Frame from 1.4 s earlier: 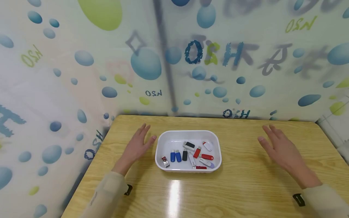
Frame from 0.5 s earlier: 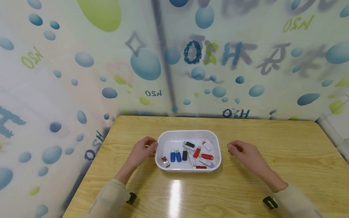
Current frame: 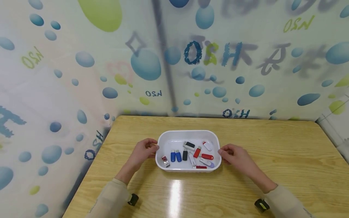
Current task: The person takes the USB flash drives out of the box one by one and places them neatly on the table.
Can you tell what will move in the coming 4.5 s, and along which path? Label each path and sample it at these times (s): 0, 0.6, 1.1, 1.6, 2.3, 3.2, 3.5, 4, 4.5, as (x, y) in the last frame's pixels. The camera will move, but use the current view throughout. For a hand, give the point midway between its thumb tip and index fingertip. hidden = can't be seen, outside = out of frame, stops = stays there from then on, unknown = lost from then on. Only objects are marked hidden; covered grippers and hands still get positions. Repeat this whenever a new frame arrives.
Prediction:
white plastic box: (189, 151) (195, 151) (210, 150) (215, 151) stops
white rectangular USB drive: (189, 148) (189, 148) (189, 148) (189, 148) (189, 148) (210, 146) (209, 146) (210, 145) (216, 139)
left hand: (156, 145) (161, 145) (174, 144) (180, 143) stops
right hand: (216, 152) (223, 152) (238, 151) (243, 153) (223, 142) (206, 148) (206, 148) (210, 147) (215, 142)

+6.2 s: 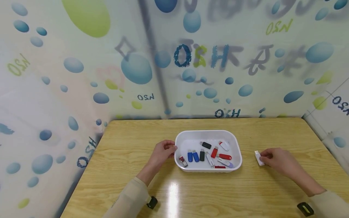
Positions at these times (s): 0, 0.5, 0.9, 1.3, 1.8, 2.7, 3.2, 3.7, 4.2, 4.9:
white rectangular USB drive: (259, 158) (262, 161) (260, 158) (262, 160) hidden hidden (264, 164) stops
white and purple USB drive: (226, 163) (226, 163) (226, 163) (226, 163) (226, 163) (226, 163) (219, 159) stops
right hand: (258, 158) (260, 161) (259, 165) (261, 167) (263, 166) (221, 152) (217, 161) stops

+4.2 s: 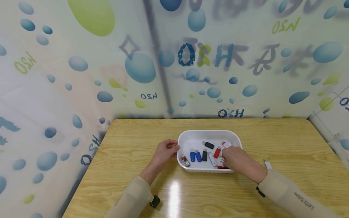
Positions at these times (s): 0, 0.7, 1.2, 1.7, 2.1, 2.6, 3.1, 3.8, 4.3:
white and purple USB drive: (222, 160) (221, 158) (226, 152) (241, 150) (259, 153) (272, 157) (278, 160) (278, 165) (277, 166)
right hand: (222, 163) (220, 161) (224, 156) (239, 153) (253, 151) (266, 154) (274, 155) (273, 161) (272, 163)

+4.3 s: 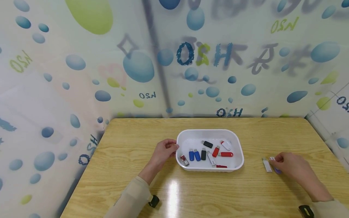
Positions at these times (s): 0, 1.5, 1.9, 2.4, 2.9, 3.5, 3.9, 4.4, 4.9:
right hand: (270, 162) (264, 149) (247, 146) (226, 151) (217, 154) stops

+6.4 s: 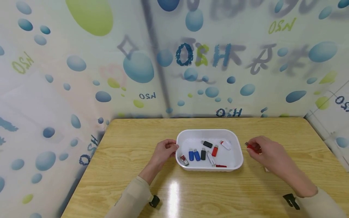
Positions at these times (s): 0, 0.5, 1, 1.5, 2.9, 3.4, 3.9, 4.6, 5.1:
red rounded USB drive: (253, 147) (270, 148) (283, 152) (286, 162) (283, 165) stops
right hand: (246, 149) (262, 149) (275, 154) (280, 157) (281, 163) (259, 148) (235, 144) (208, 152) (206, 157)

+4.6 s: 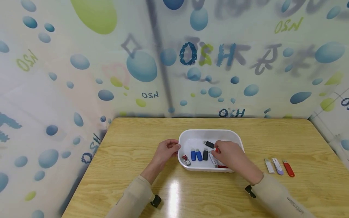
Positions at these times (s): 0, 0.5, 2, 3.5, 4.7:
white and silver USB drive: (213, 159) (211, 154) (214, 152) (256, 146) (295, 154)
right hand: (211, 152) (209, 157) (211, 154) (251, 148) (293, 156)

